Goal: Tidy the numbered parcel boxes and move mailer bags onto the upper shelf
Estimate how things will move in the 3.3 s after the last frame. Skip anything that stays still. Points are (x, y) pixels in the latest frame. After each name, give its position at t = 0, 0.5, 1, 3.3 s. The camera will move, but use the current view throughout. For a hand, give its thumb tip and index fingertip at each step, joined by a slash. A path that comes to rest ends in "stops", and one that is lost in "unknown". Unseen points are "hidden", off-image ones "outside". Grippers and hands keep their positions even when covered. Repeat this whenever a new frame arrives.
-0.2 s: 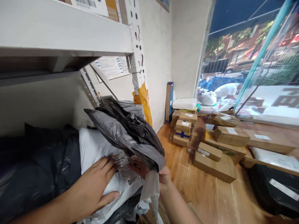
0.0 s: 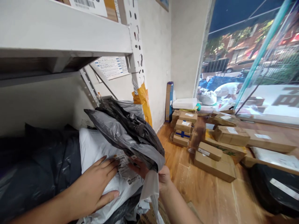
strip of numbered labels: (151, 193) (144, 209) outside outside
gray mailer bag: (121, 137) (118, 141) (116, 147) (116, 147)
bunch of black mailer bags: (135, 126) (136, 130) (132, 132) (132, 132)
left hand: (118, 192)/(122, 171) (116, 184)/(123, 166) (118, 181)/(124, 167) (122, 169)/(117, 166)
right hand: (153, 168)/(143, 156) (135, 177)/(133, 158) (112, 192)/(120, 186) (147, 200)/(153, 212)

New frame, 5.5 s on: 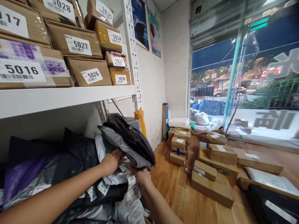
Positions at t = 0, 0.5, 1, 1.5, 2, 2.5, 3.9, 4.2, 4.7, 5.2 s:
strip of numbered labels: (132, 190) (160, 209) (132, 184) (131, 190) hidden hidden (151, 159) (144, 157) (137, 163) (150, 156)
gray mailer bag: (122, 148) (128, 172) (139, 151) stops
bunch of black mailer bags: (133, 137) (133, 137) (133, 137) (133, 137) (133, 137) (136, 144) (140, 139) (140, 137) stops
white label 5039: hidden (152, 190) (130, 172) (129, 177) (126, 176) (133, 168) stops
white label 5041: hidden hidden hidden hidden hidden hidden (149, 157) (136, 147) (130, 148) (133, 140)
left hand: (123, 158)/(122, 159) (124, 174)/(131, 172) (130, 171)/(127, 171) (127, 170)/(127, 174) (126, 170)/(127, 166) (128, 161)/(132, 163) (131, 141)/(132, 139) (129, 148)/(130, 151) (127, 144)/(125, 147) (130, 138)/(133, 133)
right hand: (129, 164)/(130, 165) (161, 195)/(158, 196) (135, 173)/(133, 182) (134, 180)/(138, 191) (138, 196)/(146, 205) unknown

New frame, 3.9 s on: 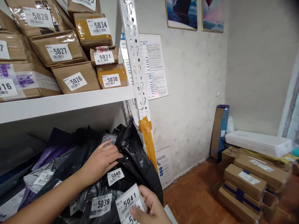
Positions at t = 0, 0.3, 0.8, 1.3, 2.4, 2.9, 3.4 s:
strip of numbered labels: (130, 207) (124, 194) (121, 193) (132, 200) (125, 190) (126, 189) (145, 205)
bunch of black mailer bags: (135, 161) (136, 157) (136, 157) (135, 159) (130, 152) stops
white label 5041: (128, 200) (122, 171) (121, 167) (125, 159) hidden hidden hidden
white label 5042: hidden hidden hidden (130, 192) (123, 171) (124, 169) (127, 166)
left hand: (118, 161)/(122, 158) (113, 170)/(115, 172) (121, 159)/(121, 162) (123, 155)/(128, 149) (125, 167)/(120, 169) (123, 163)/(122, 167) (134, 152)/(129, 141)
right hand: (133, 210)/(128, 196) (123, 171)/(119, 174) (120, 167)/(120, 173) (135, 191)/(134, 190) (126, 167)/(128, 179) (127, 172)/(129, 184) (148, 195)/(150, 206)

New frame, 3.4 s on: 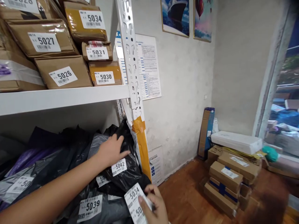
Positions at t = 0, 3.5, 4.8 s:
strip of numbered labels: (138, 205) outside hidden
left hand: (127, 152)/(122, 142) outside outside
right hand: (140, 196)/(142, 206) outside unknown

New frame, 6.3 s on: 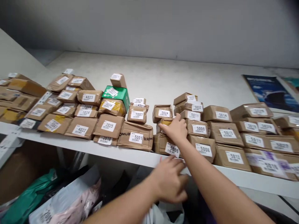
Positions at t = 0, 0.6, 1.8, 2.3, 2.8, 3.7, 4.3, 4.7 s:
small brown box 5024: (163, 113) (165, 107) (100, 85) (99, 89) hidden hidden hidden hidden
yellow-taped box 5022: (166, 126) (169, 123) (141, 89) (138, 92) stops
stack of brown boxes 5009, 5011, 5032, 5033: (192, 116) (192, 116) (192, 116) (192, 116) (192, 116) (192, 115) (191, 114) (173, 113)
right hand: (160, 123)/(178, 115) (165, 121)/(179, 111) (133, 87)/(145, 83) (128, 89)/(146, 84) (157, 141)/(171, 135) (188, 134)/(211, 126) (183, 125)/(198, 119) (164, 124)/(180, 118)

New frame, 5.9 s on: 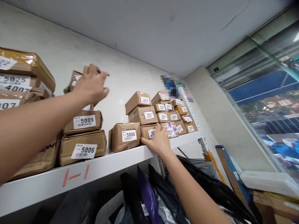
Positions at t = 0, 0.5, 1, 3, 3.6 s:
stack of brown boxes 5012, 5013, 5014: (144, 116) (141, 117) (140, 105) (117, 95) (117, 95)
left hand: (109, 87)/(109, 75) (137, 110)/(136, 94) (134, 98)/(131, 83) (131, 102)/(130, 91) (152, 165)/(145, 147)
right hand: (143, 138)/(158, 125) (136, 138)/(151, 126) (137, 124)/(151, 112) (134, 124)/(136, 126) (145, 146)/(147, 145)

